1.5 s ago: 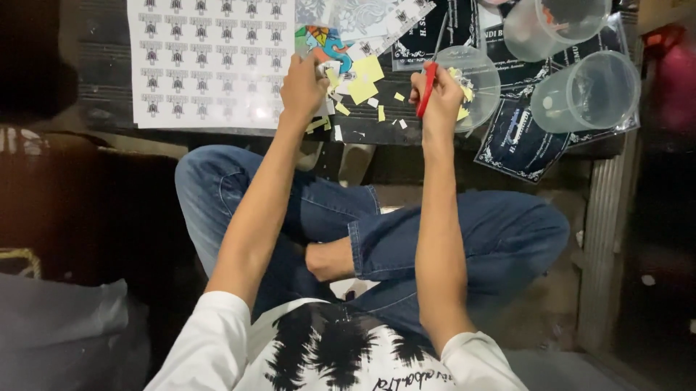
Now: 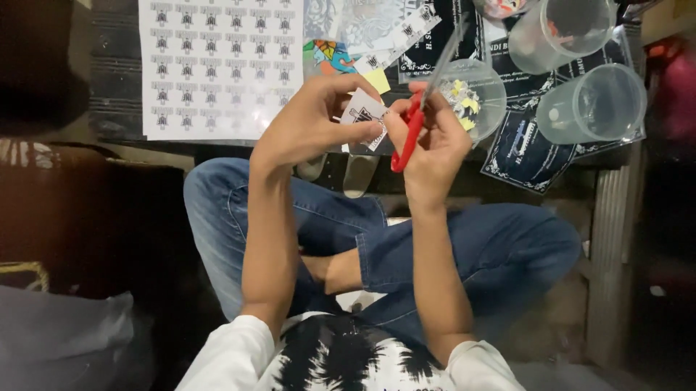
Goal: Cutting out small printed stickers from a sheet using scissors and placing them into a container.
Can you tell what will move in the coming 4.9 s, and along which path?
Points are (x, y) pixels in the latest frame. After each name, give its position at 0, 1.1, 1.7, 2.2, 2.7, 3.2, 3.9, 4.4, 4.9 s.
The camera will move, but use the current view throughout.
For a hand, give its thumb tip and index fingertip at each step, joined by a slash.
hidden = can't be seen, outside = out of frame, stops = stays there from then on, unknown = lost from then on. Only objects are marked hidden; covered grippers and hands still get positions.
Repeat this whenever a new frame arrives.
red-handled scissors: (420, 106) (407, 152) (387, 159) (386, 158) (387, 161) (384, 164) (388, 167) (384, 167) (376, 169)
white square sticker with black logo: (364, 115) (346, 127) (353, 129) (351, 131) (346, 132) (340, 132) (338, 124) (335, 122) (336, 118)
left hand: (378, 137)/(379, 114) (363, 124)/(357, 115) (365, 122)/(367, 117) (369, 124)/(373, 125) (371, 128)/(369, 124) (359, 129)/(359, 125) (358, 130)/(353, 117) (358, 129)/(351, 114) (363, 122)/(352, 111)
right hand: (389, 120)/(410, 89) (372, 164)/(382, 131) (362, 173)/(366, 154) (361, 170)/(366, 176) (362, 171)/(374, 185) (365, 177)/(368, 182) (373, 184)/(374, 183) (371, 181)/(373, 184) (356, 173)/(363, 199)

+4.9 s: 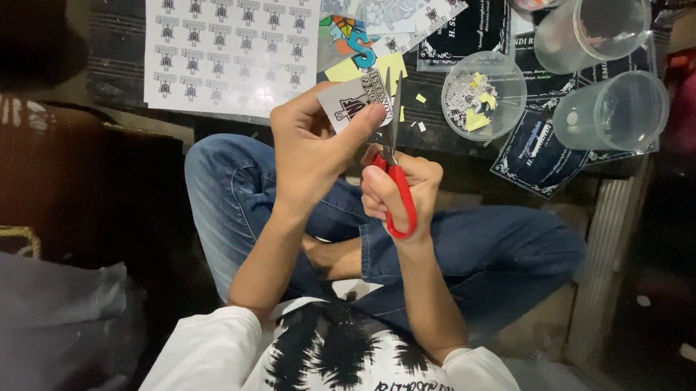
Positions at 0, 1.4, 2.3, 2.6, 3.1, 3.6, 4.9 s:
red-handled scissors: (390, 161) (391, 159) (394, 161) (392, 159) (385, 154) (386, 146) (389, 152)
left hand: (384, 110)/(372, 97) (374, 115)/(365, 95) (373, 117)/(368, 123) (371, 115)/(366, 118) (377, 112)/(364, 131) (377, 96)/(364, 128) (374, 97)/(364, 126)
right hand: (370, 163)/(375, 191) (371, 164)/(371, 177) (377, 176)/(378, 173) (374, 174)/(376, 174) (364, 163)/(365, 180) (366, 151)/(366, 168) (371, 162)/(373, 169)

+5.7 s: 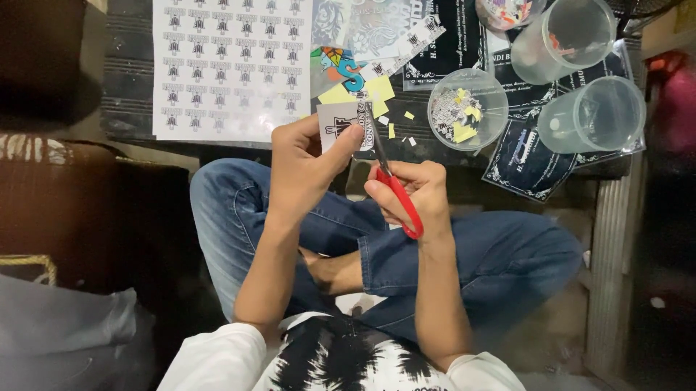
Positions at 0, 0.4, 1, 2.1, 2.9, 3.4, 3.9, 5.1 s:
white square sticker with black logo: (346, 127) (353, 124) (351, 130) (354, 129) (353, 134) (360, 131) stops
left hand: (364, 128)/(355, 154) (373, 125)/(365, 148) (369, 133)/(360, 157) (372, 131)/(365, 153) (364, 137)/(366, 135) (379, 135)/(374, 150) (375, 135)/(370, 152) (381, 137)/(376, 153)
right hand: (370, 180)/(373, 185) (366, 170)/(372, 193) (365, 177)/(377, 204) (365, 174)/(375, 201) (374, 180)/(376, 189) (370, 171)/(383, 201) (371, 171)/(384, 200) (376, 171)/(379, 186)

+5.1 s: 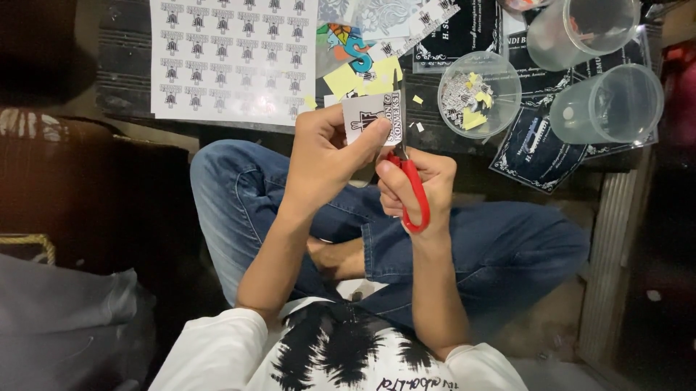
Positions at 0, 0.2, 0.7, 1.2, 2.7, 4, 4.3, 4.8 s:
red-handled scissors: (402, 154) (403, 154) (402, 153) (405, 151) (467, 154) (390, 174) (396, 171) (403, 168)
white square sticker with black logo: (371, 119) (371, 118) (372, 119) (377, 123) (394, 136) (350, 109) (357, 110) (364, 113)
left hand: (391, 123)/(384, 140) (390, 122)/(383, 138) (389, 123)/(381, 144) (392, 125)/(384, 148) (388, 117)/(391, 143) (373, 110)/(371, 135) (385, 117)/(380, 145) (394, 121)/(389, 149)
right hand: (381, 159)/(384, 175) (383, 158)/(385, 174) (382, 155)/(390, 182) (382, 155)/(392, 195) (417, 151)/(436, 134) (355, 185)/(363, 164) (364, 180)/(372, 178) (371, 176)/(379, 188)

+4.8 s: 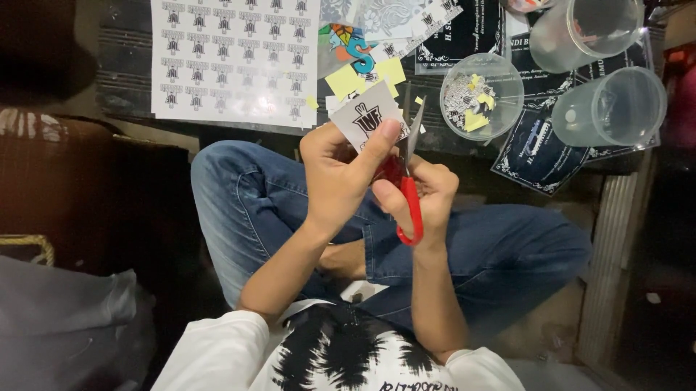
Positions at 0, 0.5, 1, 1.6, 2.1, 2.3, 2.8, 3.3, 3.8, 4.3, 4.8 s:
red-handled scissors: (406, 172) (408, 168) (406, 170) (409, 170) (406, 169) (405, 168) (402, 167) (401, 166) (400, 162) (429, 150) (404, 165)
white square sticker with black logo: (368, 117) (376, 119) (371, 121) (370, 110) (365, 112) (366, 110) (365, 107) (364, 106) (371, 106) (377, 103) (367, 99)
left hand: (399, 126)/(392, 154) (400, 121)/(396, 149) (399, 127)/(395, 147) (395, 119)/(378, 152) (386, 121)/(375, 157) (383, 116)/(376, 153) (385, 116)/(375, 151) (386, 116)/(377, 146) (393, 117)/(393, 134) (392, 115)/(385, 139) (387, 114)/(384, 135)
right hand: (373, 179)/(381, 192) (378, 172)/(379, 198) (371, 175)/(379, 204) (382, 181)/(386, 176) (382, 176)/(381, 180) (382, 176)/(381, 182) (379, 177)/(382, 191) (377, 170)/(380, 189) (379, 164)/(381, 201) (397, 151)/(398, 139) (375, 187)/(376, 166)

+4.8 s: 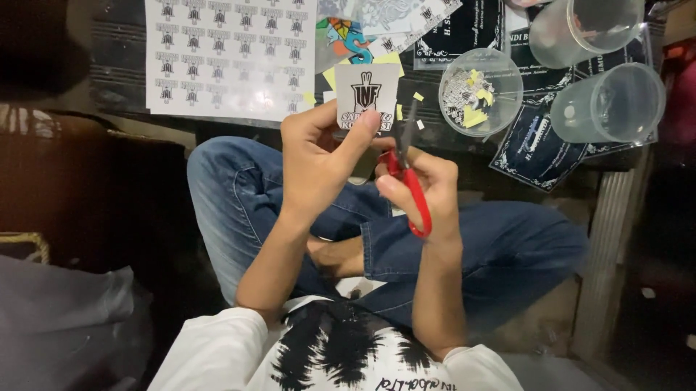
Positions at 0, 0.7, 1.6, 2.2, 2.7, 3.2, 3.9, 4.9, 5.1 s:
white square sticker with black logo: (365, 97) (377, 111) (386, 105) (395, 103) (386, 105) (382, 116) (380, 115) (381, 101) (383, 96)
left hand: (386, 112)/(383, 133) (390, 129)/(382, 156) (382, 128)/(379, 150) (383, 119)/(375, 146) (398, 122)/(391, 150) (405, 139)/(393, 158) (402, 139)/(391, 163) (387, 119)/(382, 132) (384, 116)/(385, 123)
right hand: (373, 185)/(374, 164) (372, 183)/(377, 193) (373, 182)/(381, 195) (379, 184)/(380, 189) (382, 176)/(389, 206) (387, 174)/(392, 204) (387, 172)/(390, 203) (379, 177)/(382, 187) (380, 178)/(379, 185)

